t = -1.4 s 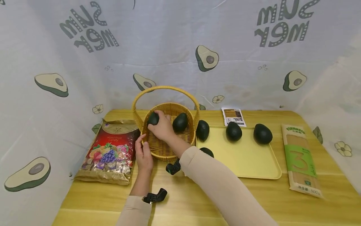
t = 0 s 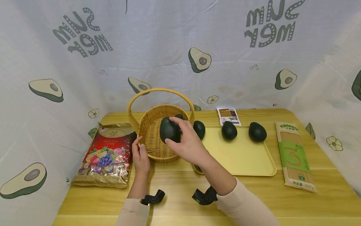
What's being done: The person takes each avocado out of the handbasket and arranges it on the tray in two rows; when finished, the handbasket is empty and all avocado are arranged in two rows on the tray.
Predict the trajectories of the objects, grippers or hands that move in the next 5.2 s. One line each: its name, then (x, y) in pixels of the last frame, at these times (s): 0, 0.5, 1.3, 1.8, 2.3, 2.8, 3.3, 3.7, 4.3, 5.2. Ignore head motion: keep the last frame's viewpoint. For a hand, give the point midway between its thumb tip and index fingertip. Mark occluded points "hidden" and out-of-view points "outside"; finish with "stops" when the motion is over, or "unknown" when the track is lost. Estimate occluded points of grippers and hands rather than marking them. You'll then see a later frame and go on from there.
dark green avocado: (170, 131) (192, 140) (224, 153) (233, 158) (236, 161) stops
right hand: (174, 130) (198, 139) (229, 152) (239, 157) (242, 159) (242, 158) (244, 155) (240, 147) (202, 147) (173, 122)

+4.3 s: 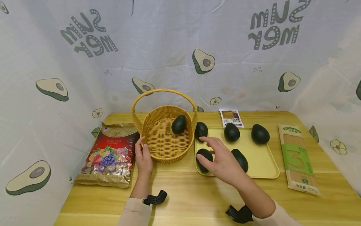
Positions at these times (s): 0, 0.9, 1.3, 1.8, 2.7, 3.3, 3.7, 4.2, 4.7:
dark green avocado: (179, 124) (179, 124) (177, 122) (176, 120) (166, 117) (174, 125) (191, 132) (213, 136) (241, 141)
right hand: (205, 148) (176, 123) (177, 118) (179, 118) (171, 116) (177, 122) (194, 130) (218, 134) (248, 137)

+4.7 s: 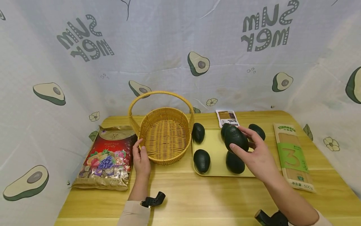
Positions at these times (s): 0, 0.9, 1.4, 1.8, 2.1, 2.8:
dark green avocado: (236, 140) (269, 162) (269, 162) (268, 163) (268, 162) (263, 162)
right hand: (243, 136) (276, 156) (277, 157) (277, 157) (278, 156) (282, 155)

